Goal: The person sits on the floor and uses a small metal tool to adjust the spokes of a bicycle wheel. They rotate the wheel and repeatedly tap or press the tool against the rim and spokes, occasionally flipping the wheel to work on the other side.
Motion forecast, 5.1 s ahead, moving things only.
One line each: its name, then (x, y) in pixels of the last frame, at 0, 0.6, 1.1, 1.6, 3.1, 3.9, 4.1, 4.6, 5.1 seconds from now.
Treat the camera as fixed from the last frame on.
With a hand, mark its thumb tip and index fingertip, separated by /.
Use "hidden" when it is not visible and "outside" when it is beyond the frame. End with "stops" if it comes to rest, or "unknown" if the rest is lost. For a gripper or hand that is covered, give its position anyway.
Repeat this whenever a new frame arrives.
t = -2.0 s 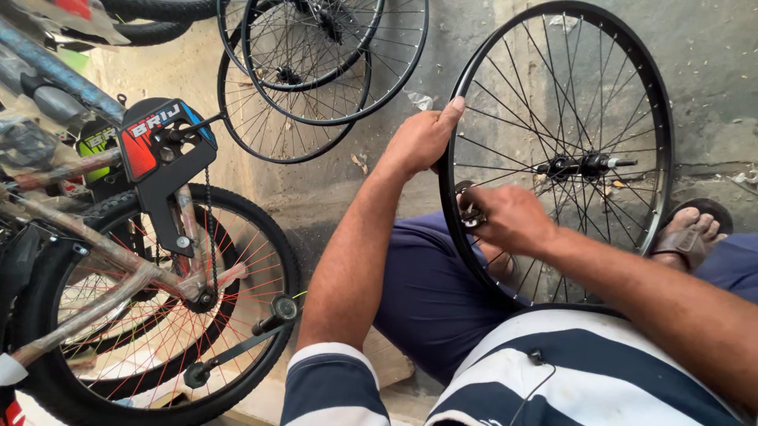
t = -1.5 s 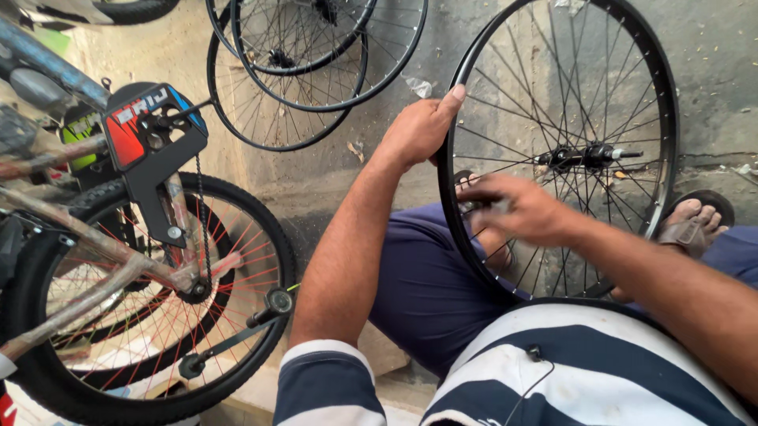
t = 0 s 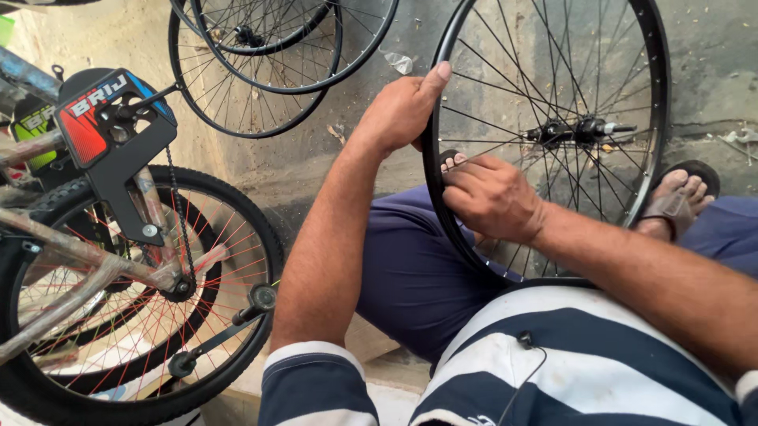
black spoked bicycle wheel: (552, 134) (553, 133) (554, 134) (554, 135) (557, 133) stops
small metal spoke wrench: hidden (458, 200) (458, 207) hidden (473, 189) (454, 181) (460, 192) (456, 179) (453, 165)
left hand: (445, 64)/(431, 118) (446, 71)/(427, 105) (447, 72)/(429, 107) (447, 71)/(431, 107) (447, 67)/(438, 118) (449, 63)/(441, 101) (446, 63)/(437, 102) (452, 63)/(443, 105) (452, 67)/(443, 107)
right hand: (455, 196)/(456, 185) (458, 212)/(447, 192) (466, 206)/(463, 190) (457, 203)/(459, 191) (476, 201)/(473, 185) (462, 197)/(454, 193) (462, 199)/(465, 176) (461, 181)/(457, 162) (460, 202)/(460, 193)

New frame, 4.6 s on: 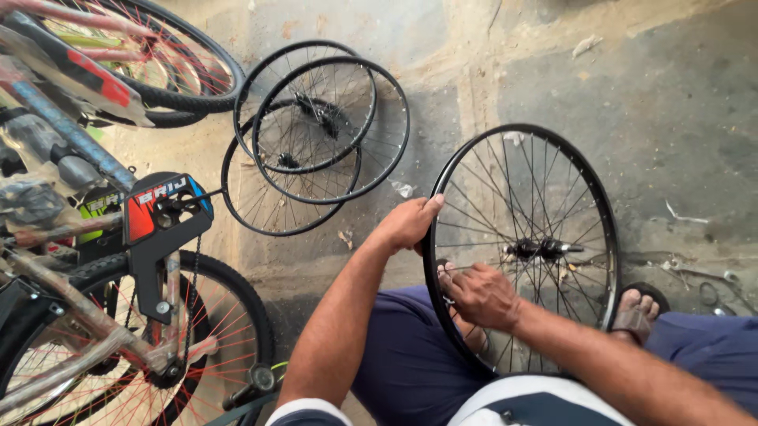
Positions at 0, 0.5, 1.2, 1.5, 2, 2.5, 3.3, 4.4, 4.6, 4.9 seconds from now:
small metal spoke wrench: (444, 282) (441, 270) (454, 306) (457, 308) (462, 311) (467, 314) (447, 284) (451, 290) stops
left hand: (440, 196)/(434, 224) (440, 199)/(434, 225) (444, 198)/(437, 225) (445, 202)/(438, 227) (443, 204)/(437, 230) (444, 215)/(432, 228) (443, 204)/(432, 226) stops
right hand: (449, 285)/(445, 270) (447, 301)/(447, 292) (450, 309)/(455, 296) (457, 294)/(448, 271) (453, 303)/(459, 295) (474, 320)/(470, 308) (453, 284)/(453, 287) (454, 306)/(450, 293) (452, 294)/(453, 275) (454, 319)/(442, 301)

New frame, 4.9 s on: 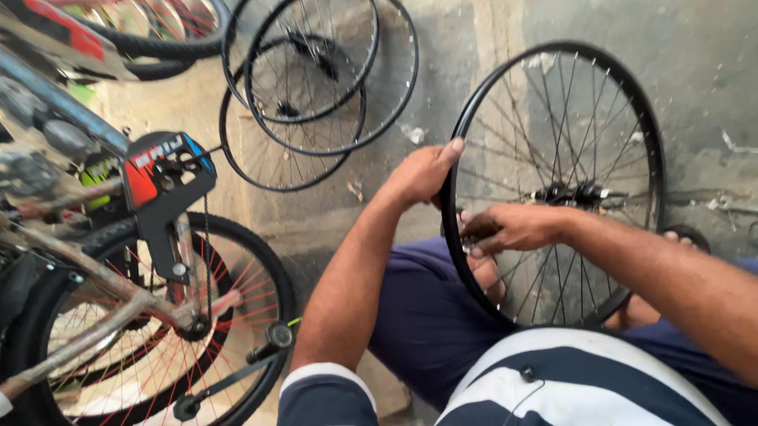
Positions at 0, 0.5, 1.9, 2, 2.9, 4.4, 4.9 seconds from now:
black spoked bicycle wheel: (558, 193) (554, 194) (558, 193) (559, 192) (562, 192) (640, 130) (630, 205)
small metal spoke wrench: (467, 241) (466, 243) (469, 206) (472, 206) (475, 211) hidden hidden
left hand: (459, 141)/(452, 176) (459, 143)/(453, 172) (470, 141)/(451, 165) (470, 141)/(451, 165) (477, 139)/(456, 167) (632, 114)/(583, 103) (589, 250)/(570, 175)
right hand: (472, 270)/(460, 251) (476, 267)/(469, 256) (479, 205)/(472, 200) (478, 199)/(469, 199) (479, 209)/(484, 195) (613, 246)/(591, 201) (597, 274)/(572, 228)

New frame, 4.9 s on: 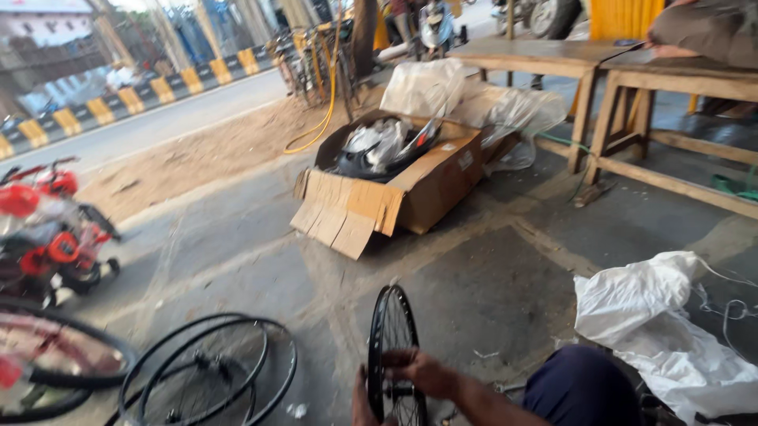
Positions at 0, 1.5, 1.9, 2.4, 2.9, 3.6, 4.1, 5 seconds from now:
black spoked bicycle wheel: (396, 355) (383, 327) (376, 340) (372, 344) (356, 351) (367, 347) stops
left hand: (394, 393)/(364, 348) (373, 366)/(353, 344) (387, 391)/(350, 347) (385, 393)/(345, 348) (368, 408)/(338, 361) (383, 422)/(346, 368) stops
right hand: (377, 372)/(362, 358) (380, 347)/(381, 334) (400, 362)/(380, 355) (377, 365)/(369, 345) (370, 369)/(364, 355) (385, 368)/(366, 355) (383, 393)/(366, 385) (386, 379)/(374, 363)

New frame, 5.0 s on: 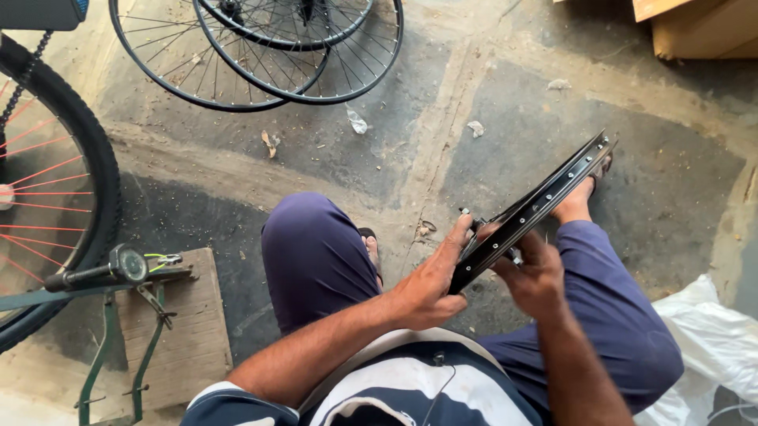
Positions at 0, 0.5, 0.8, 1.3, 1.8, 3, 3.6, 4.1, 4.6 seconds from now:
black spoked bicycle wheel: (519, 225) (524, 231) (514, 232) (523, 227) (520, 228) (528, 224) (519, 209) (525, 232) (529, 238)
left hand: (457, 297)/(462, 214) (475, 298)/(477, 219) (517, 248)/(541, 175) (464, 296)/(486, 221) (466, 296)/(479, 215) (458, 294)/(470, 218) (472, 239)/(476, 189) (469, 300)/(478, 222) (470, 305)/(485, 228)
right hand: (490, 261)/(495, 235) (486, 248)/(510, 255) (510, 250)/(511, 253) (508, 252)/(501, 237) (515, 253)/(515, 237) (479, 247)/(486, 233) (478, 240)/(490, 235) (500, 265)/(503, 241) (489, 245)/(494, 227)

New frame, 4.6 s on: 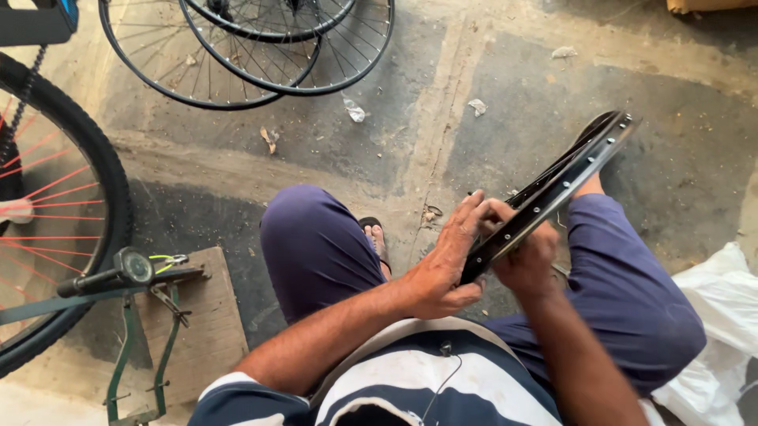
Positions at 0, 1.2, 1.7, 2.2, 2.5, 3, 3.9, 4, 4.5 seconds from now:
left hand: (474, 284)/(484, 204) (480, 284)/(483, 200) (494, 258)/(525, 174) (478, 283)/(484, 196) (487, 288)/(482, 196) (500, 293)/(481, 195) (501, 292)/(480, 198) (501, 293)/(481, 199) (501, 297)/(483, 203)
right hand: (492, 222)/(495, 202) (503, 242)/(509, 221) (526, 245)/(529, 226) (512, 235)/(508, 217) (504, 240)/(520, 238) (519, 233)/(532, 221) (496, 225)/(524, 237) (496, 230)/(520, 237) (518, 274)/(493, 241)

